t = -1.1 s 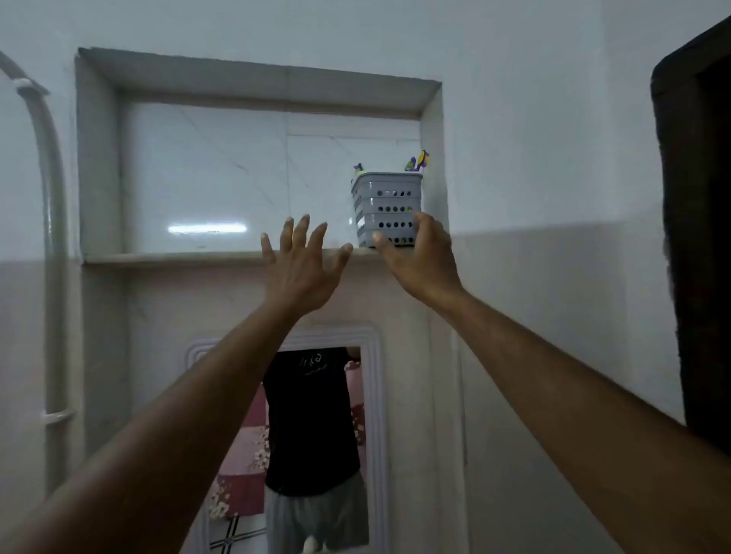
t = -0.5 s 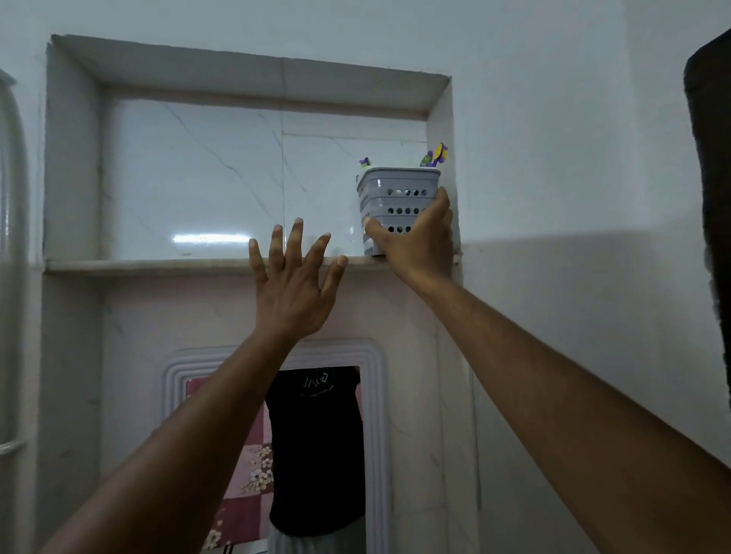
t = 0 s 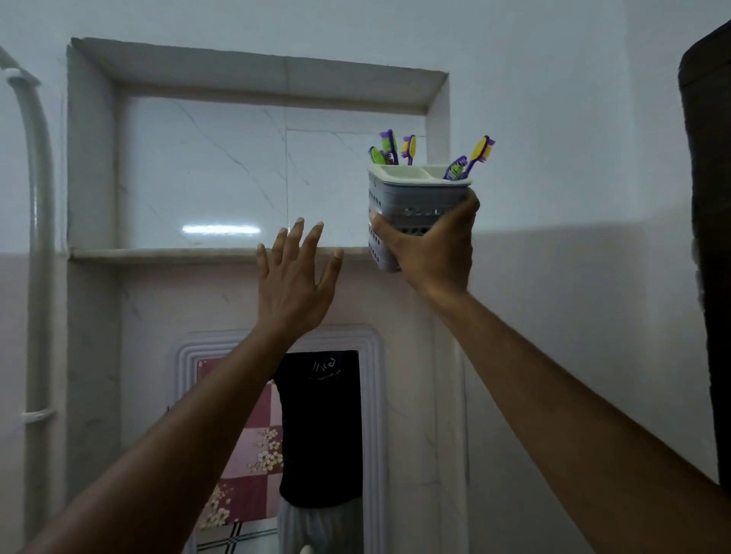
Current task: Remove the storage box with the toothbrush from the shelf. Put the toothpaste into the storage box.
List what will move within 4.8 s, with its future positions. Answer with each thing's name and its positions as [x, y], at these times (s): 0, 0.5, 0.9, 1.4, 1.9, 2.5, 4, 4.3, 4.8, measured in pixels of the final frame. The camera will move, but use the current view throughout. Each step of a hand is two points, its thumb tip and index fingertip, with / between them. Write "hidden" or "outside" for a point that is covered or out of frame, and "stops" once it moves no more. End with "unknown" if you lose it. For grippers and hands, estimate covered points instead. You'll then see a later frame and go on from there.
gray perforated toothbrush storage box: [416, 215] [420, 353] outside outside outside outside outside stops
left hand: [337, 252]/[318, 222] [336, 371]/[321, 340] outside outside outside outside outside outside outside
right hand: [373, 213]/[460, 187] [382, 355]/[457, 325] outside/[428, 542] outside outside outside outside outside outside

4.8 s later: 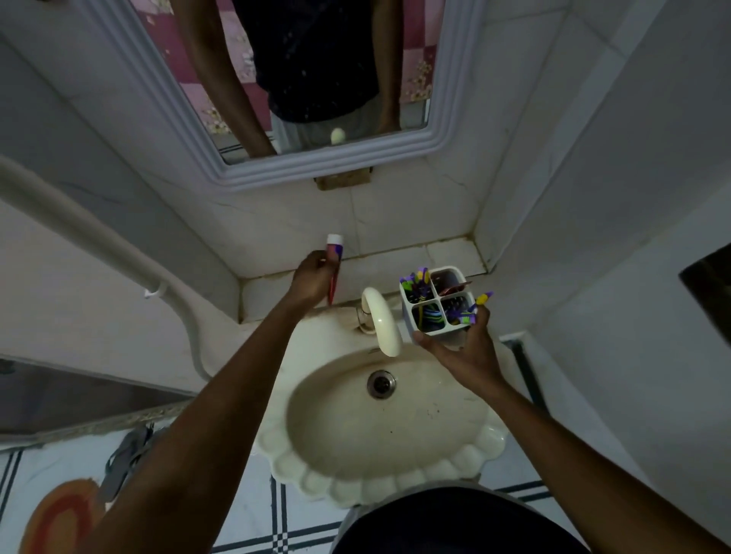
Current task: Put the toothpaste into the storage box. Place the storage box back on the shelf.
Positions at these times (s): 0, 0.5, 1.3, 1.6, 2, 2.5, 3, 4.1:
gray perforated toothbrush storage box: [437, 304] [450, 311] [445, 308] [444, 308] [452, 302] [499, 263] outside hidden
flat red toothpaste tube: [450, 286] [466, 294] [460, 289] [458, 288] [469, 271] [544, 202] hidden hidden
red toothpaste tube with white cap: [332, 267] [396, 268] [426, 314] [425, 314] [439, 293] [472, 218] outside hidden
left hand: [333, 255]/[332, 259] [395, 290]/[392, 265] [423, 288]/[417, 290] [411, 285]/[412, 286] [393, 285]/[384, 271] [407, 253]/[385, 231] outside unknown
right hand: [414, 336]/[461, 299] [424, 342]/[470, 307] [414, 342]/[463, 299] [415, 336]/[467, 295] [424, 318]/[479, 285] [464, 268]/[533, 219] unknown

